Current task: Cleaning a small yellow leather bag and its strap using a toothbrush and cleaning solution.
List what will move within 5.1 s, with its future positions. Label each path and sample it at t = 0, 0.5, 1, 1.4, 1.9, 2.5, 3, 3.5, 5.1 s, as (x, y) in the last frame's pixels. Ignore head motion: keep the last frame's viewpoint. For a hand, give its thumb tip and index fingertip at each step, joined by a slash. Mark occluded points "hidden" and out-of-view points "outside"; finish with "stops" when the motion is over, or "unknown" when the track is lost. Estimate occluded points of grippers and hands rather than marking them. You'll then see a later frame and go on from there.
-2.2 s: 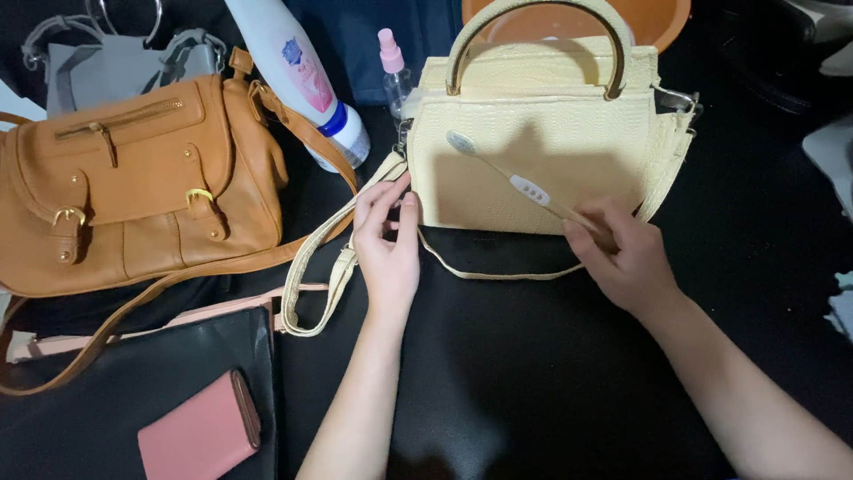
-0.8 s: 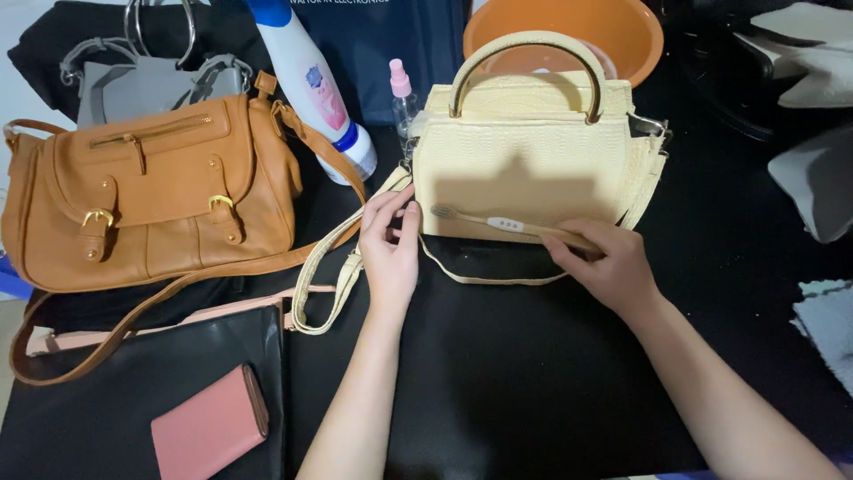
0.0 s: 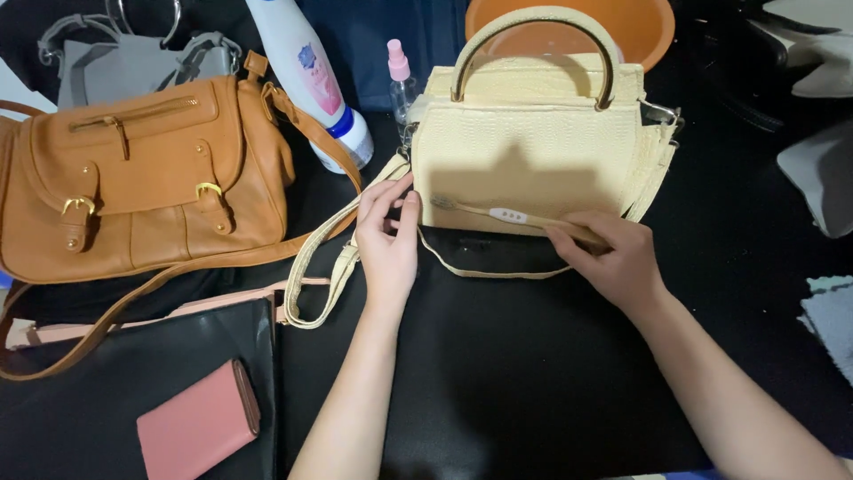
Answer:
white and beige toothbrush: (517, 217) (516, 216) (517, 217) (516, 216) (516, 218) (520, 217) (528, 207) (529, 206) (550, 212)
left hand: (413, 195)/(410, 174) (410, 192)/(410, 174) (410, 191)/(411, 175) (410, 190)/(410, 174) (411, 189)/(411, 174) (411, 190)/(412, 175) (405, 184)/(411, 175) (408, 186)/(414, 181) (352, 205)/(350, 182)
right hand: (549, 229)/(557, 224) (547, 231)/(560, 226) (548, 231)/(559, 223) (547, 227)/(558, 222) (546, 230)/(558, 224) (553, 224)/(564, 219) (561, 219)/(580, 226) (563, 222)/(582, 227) (603, 236)/(629, 262)

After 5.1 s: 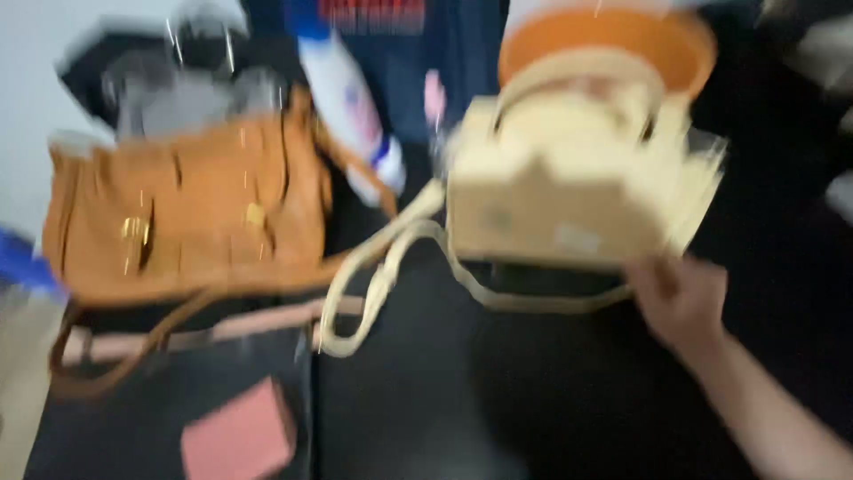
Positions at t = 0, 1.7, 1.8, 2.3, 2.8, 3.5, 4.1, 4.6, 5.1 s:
white and beige toothbrush: (578, 240) (546, 246) (546, 245) (551, 239) (558, 232) (539, 242) (541, 238) (541, 238) (508, 249)
yellow handbag's shoulder strap: (371, 251) (371, 251) (371, 251) (371, 251) (371, 251) (371, 251) (371, 251) (418, 212) (416, 216)
left hand: (383, 235)/(382, 213) (326, 472)/outside (328, 324)/(399, 352) (313, 222)/(338, 226) (348, 241)/(364, 259) (350, 212)/(363, 228) (347, 199)/(359, 206) (393, 219)/(385, 209) (392, 230)/(393, 228)
right hand: (634, 266)/(662, 293) (587, 262)/(596, 262) (585, 257)/(597, 263) (596, 254)/(607, 264) (600, 267)/(607, 253) (576, 268)/(581, 248) (575, 271)/(577, 253) (575, 269)/(575, 242) (547, 302)/(522, 268)

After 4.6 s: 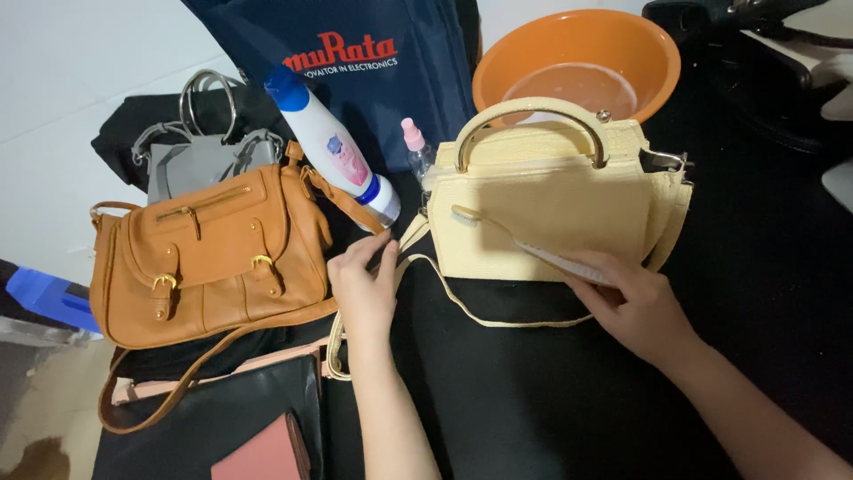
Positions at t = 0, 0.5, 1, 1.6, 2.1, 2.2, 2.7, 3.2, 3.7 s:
white and beige toothbrush: (534, 251) (500, 265) (477, 263) (461, 287) (461, 289) (463, 286) (472, 271) (468, 291) (476, 271)
yellow handbag's shoulder strap: (401, 245) (400, 251) (387, 254) (381, 266) (382, 265) (383, 264) (382, 269) (380, 270) (390, 272)
left hand: (395, 245)/(388, 235) (395, 256)/(395, 253) (384, 261)/(381, 247) (388, 269)/(379, 245) (389, 266)/(382, 246) (389, 266)/(382, 246) (400, 283)/(383, 246) (393, 276)/(387, 255) (362, 250)/(359, 236)
right hand: (570, 278)/(566, 252) (543, 313)/(515, 282) (511, 310)/(488, 271) (492, 336)/(472, 295) (490, 341)/(467, 298) (493, 334)/(472, 294) (502, 321)/(480, 281) (491, 339)/(472, 290) (503, 319)/(485, 271)

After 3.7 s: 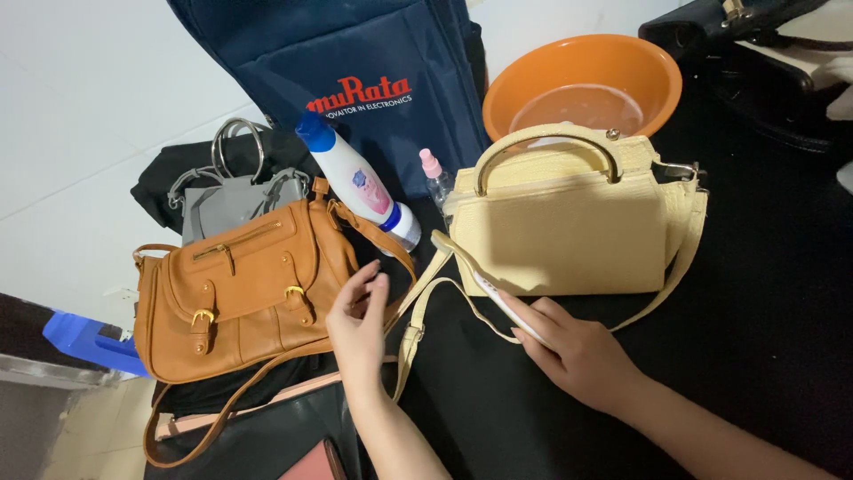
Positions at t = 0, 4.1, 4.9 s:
white and beige toothbrush: (492, 292) (487, 358) (490, 350)
left hand: (382, 278)/(378, 264) (314, 286)/(353, 296) (335, 271)/(370, 291)

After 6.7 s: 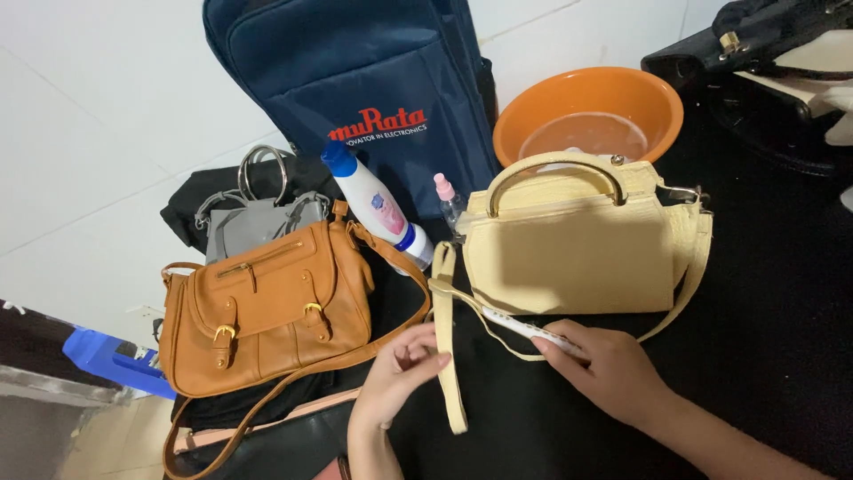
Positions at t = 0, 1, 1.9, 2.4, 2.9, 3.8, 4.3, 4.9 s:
white and beige toothbrush: (508, 321) (515, 313) (507, 326) (512, 313) (492, 343) (490, 329) (494, 323) (494, 334)
yellow handbag's shoulder strap: (444, 340) (439, 339) (439, 339) (439, 322) (427, 329) (414, 327) (420, 323) (424, 323)
left hand: (448, 357)/(453, 332) (377, 319)/(363, 311) (384, 313)/(398, 315) (444, 324)/(427, 308) (433, 334)/(426, 313) (417, 334)/(417, 321) (424, 331)/(425, 325) (422, 331)/(423, 326)
right hand: (545, 347)/(545, 347) (552, 339)/(534, 312) (541, 353)/(520, 319) (547, 343)/(526, 313) (534, 362)/(508, 337) (533, 361)/(502, 331) (529, 363)/(505, 333) (536, 363)/(506, 336)

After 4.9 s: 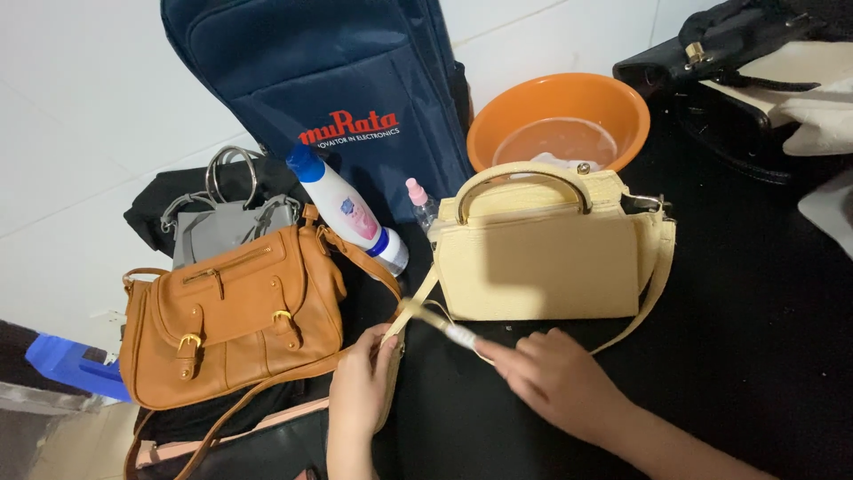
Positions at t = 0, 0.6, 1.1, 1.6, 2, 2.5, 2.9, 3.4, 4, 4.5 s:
white and beige toothbrush: (465, 339) (459, 351) (460, 348) (461, 346) (467, 332) (468, 333) (566, 317) (737, 342) (714, 363) (712, 363)
left hand: (394, 336)/(396, 330) (398, 339)/(397, 328) (401, 334)/(388, 314) (397, 333)/(395, 324) (393, 334)/(392, 325) (393, 334)/(393, 324) (376, 323)/(391, 322) (533, 359)/(533, 346) (544, 361)/(546, 350) (536, 357)/(542, 345)
right hand: (506, 367)/(477, 341) (501, 373)/(470, 350) (502, 368)/(472, 348) (500, 366)/(476, 343) (505, 360)/(480, 335) (508, 361)/(480, 334) (606, 349)/(599, 326) (781, 368)/(766, 354) (768, 370)/(756, 379) (760, 366)/(754, 380)

